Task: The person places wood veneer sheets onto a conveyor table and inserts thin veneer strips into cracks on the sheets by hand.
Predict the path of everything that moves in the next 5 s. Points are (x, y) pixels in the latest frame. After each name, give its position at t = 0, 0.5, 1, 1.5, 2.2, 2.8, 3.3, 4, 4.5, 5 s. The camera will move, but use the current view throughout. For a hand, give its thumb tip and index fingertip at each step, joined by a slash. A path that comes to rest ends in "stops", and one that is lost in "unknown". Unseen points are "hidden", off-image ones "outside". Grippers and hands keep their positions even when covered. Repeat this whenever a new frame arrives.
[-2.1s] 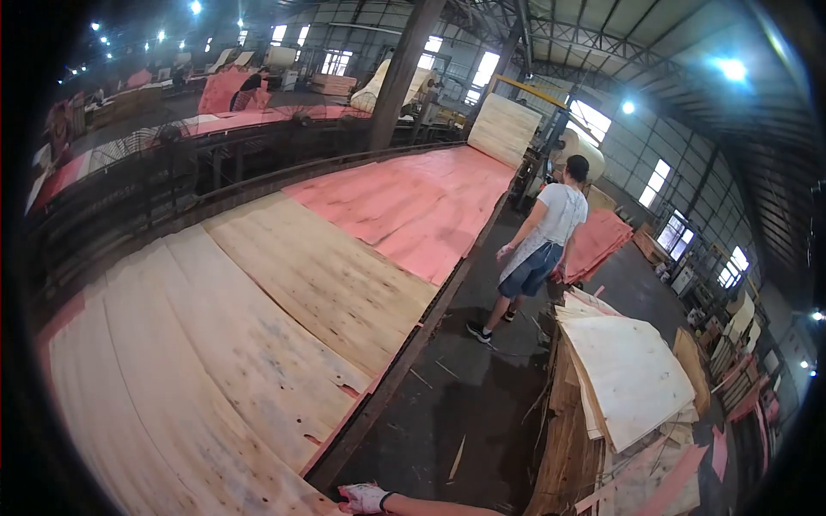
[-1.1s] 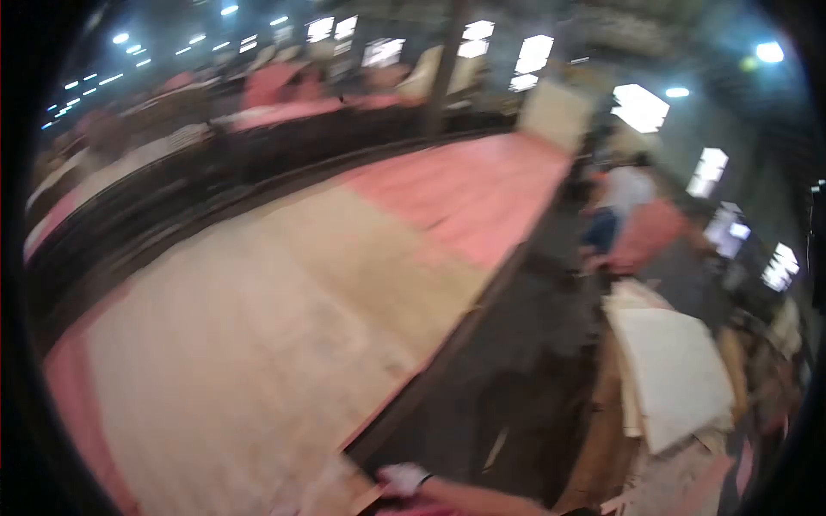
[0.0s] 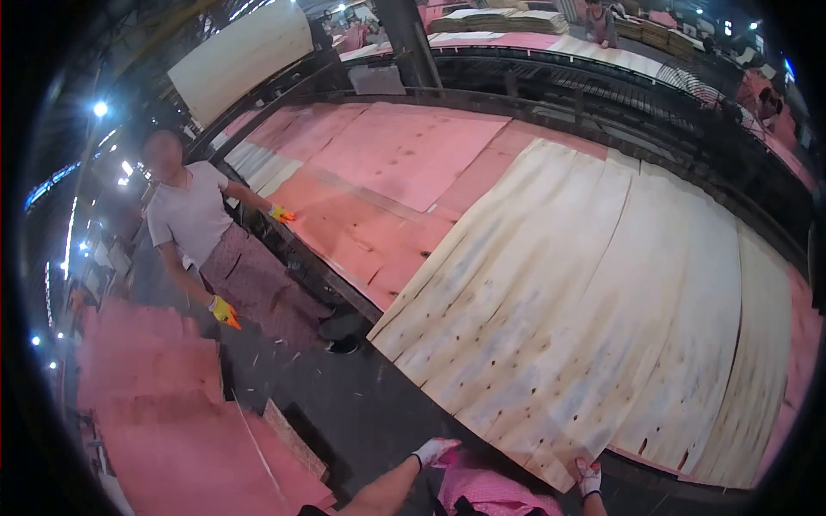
knotty cracked pale veneer sheet: (523, 303) (530, 305) (510, 289) (518, 269) (479, 228) (502, 234) (508, 224) (494, 219) (490, 207) (506, 241)
left hand: (458, 445)/(460, 444) (401, 416)/(402, 414) (378, 342)/(379, 347) (359, 330)/(361, 313) (329, 264)/(334, 222) (349, 264)/(352, 237) (329, 242)/(331, 213) (316, 219)/(309, 202) (305, 228)/(300, 212) (361, 255)/(357, 221)
right hand: (595, 461)/(586, 456) (582, 459)/(585, 455) (578, 455)/(583, 458) (572, 464)/(575, 465) (530, 395)/(539, 397) (519, 390)/(523, 392) (528, 394)/(534, 394) (530, 392)/(530, 393) (529, 392)/(532, 396) (528, 379)/(528, 392)

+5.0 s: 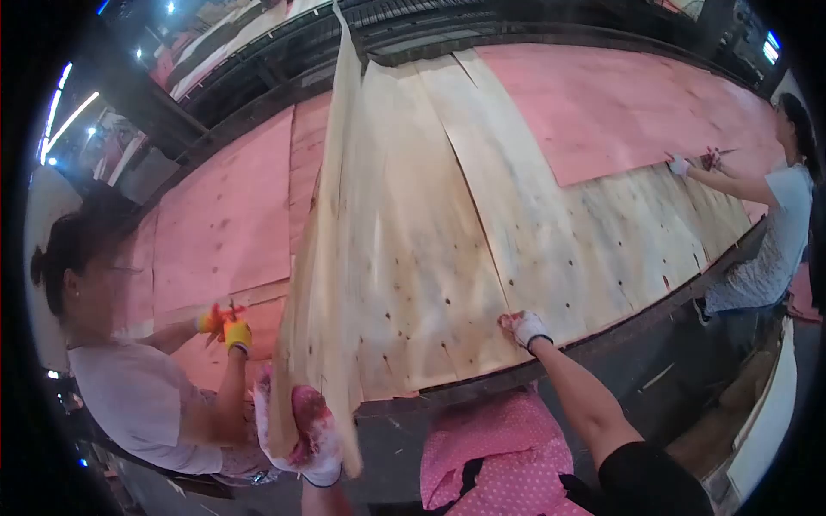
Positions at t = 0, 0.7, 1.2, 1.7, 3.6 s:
knotty cracked pale veneer sheet: (387, 239) (410, 241) (441, 217) (449, 209) (398, 237)
left hand: (305, 410)/(262, 381) (361, 404)/(311, 372) (362, 420)/(358, 381) (409, 427)/(380, 398) (312, 410)/(311, 402)
right hand: (502, 316)/(509, 323) (501, 331)/(518, 302) (504, 354)/(515, 320) (512, 352)/(517, 321) (543, 341)/(551, 316)

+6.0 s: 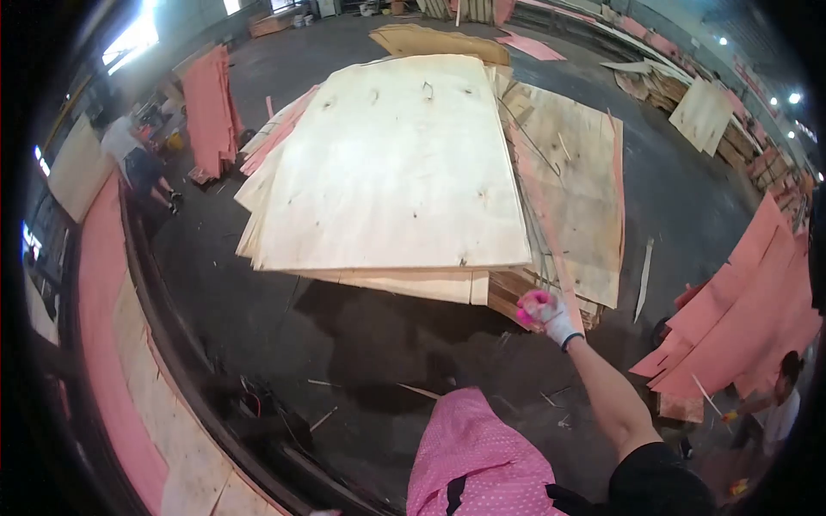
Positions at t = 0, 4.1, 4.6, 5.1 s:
left hand: (333, 500)/(332, 502) outside outside outside
right hand: (527, 291)/(527, 289) (187, 462)/(190, 461) (234, 466)/(234, 463) (262, 490)/(261, 490)

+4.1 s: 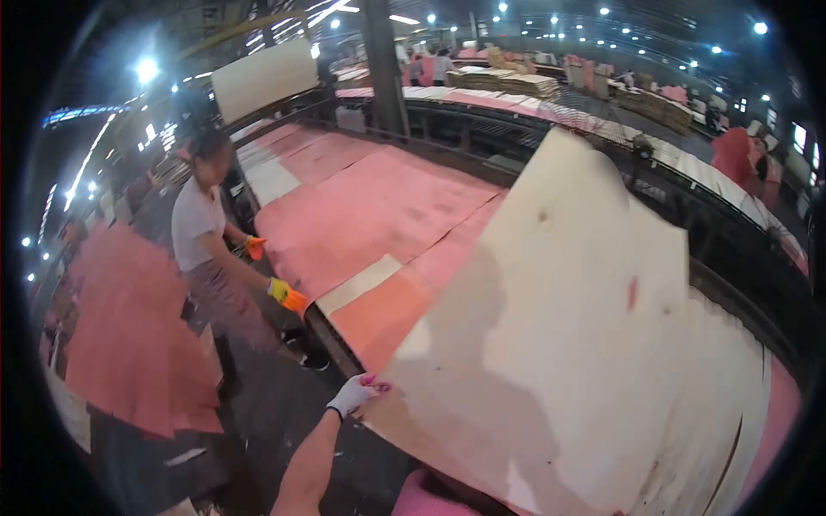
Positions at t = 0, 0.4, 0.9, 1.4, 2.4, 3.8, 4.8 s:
smooth pale veneer sheet with a slit: (542, 342) (518, 338) (526, 324) (536, 345) (529, 324) (586, 329) (586, 329)
left hand: (379, 394)/(382, 382) (353, 356)/(357, 347) (357, 305)/(357, 301) (362, 304)/(362, 297) (482, 455)/(504, 443) unknown
right hand: outside/(619, 515) outside (531, 504)/(534, 502) (539, 493)/(539, 494) (581, 492)/(571, 485) unknown

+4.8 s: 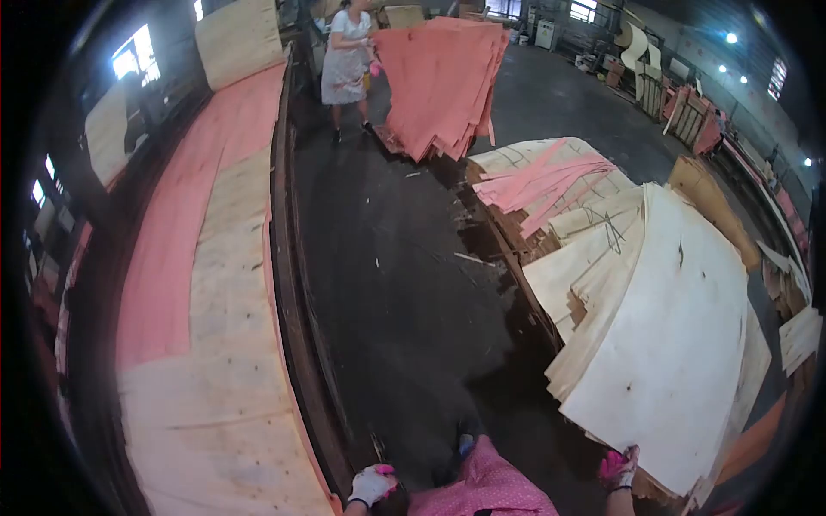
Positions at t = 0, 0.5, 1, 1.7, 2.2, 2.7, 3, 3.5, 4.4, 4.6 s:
thin pink veneer strip: (558, 206) (558, 206) (558, 206) (558, 206) (558, 206) (556, 213) (564, 201) (546, 230) (435, 379) outside

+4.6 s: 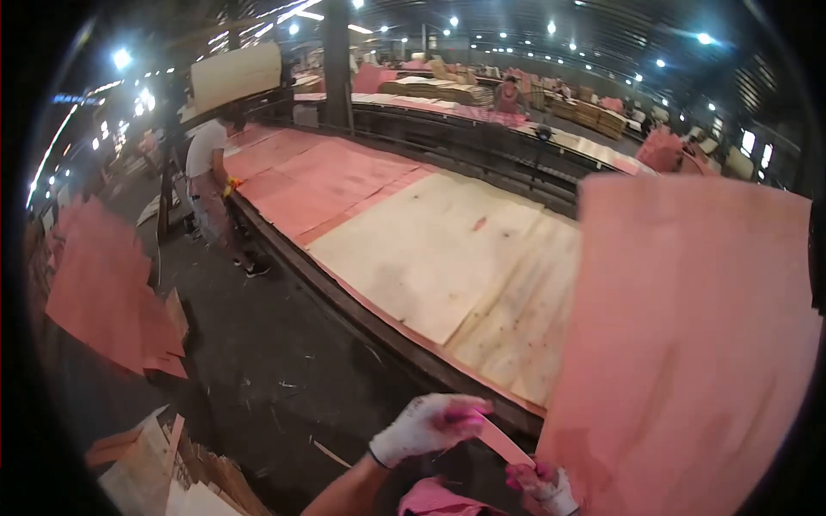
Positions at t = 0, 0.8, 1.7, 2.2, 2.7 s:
thin pink veneer strip: (506, 446) (409, 327) (350, 215) (337, 227) (332, 296)
left hand: (477, 426)/(485, 406) (348, 237)/(354, 224) (321, 184)/(324, 185) (324, 194)/(329, 195) (326, 219)/(337, 221)
right hand: (521, 472)/(516, 461) (357, 245)/(361, 251) (279, 204)/(286, 211) (161, 320)/(153, 332) (303, 227)/(311, 236)

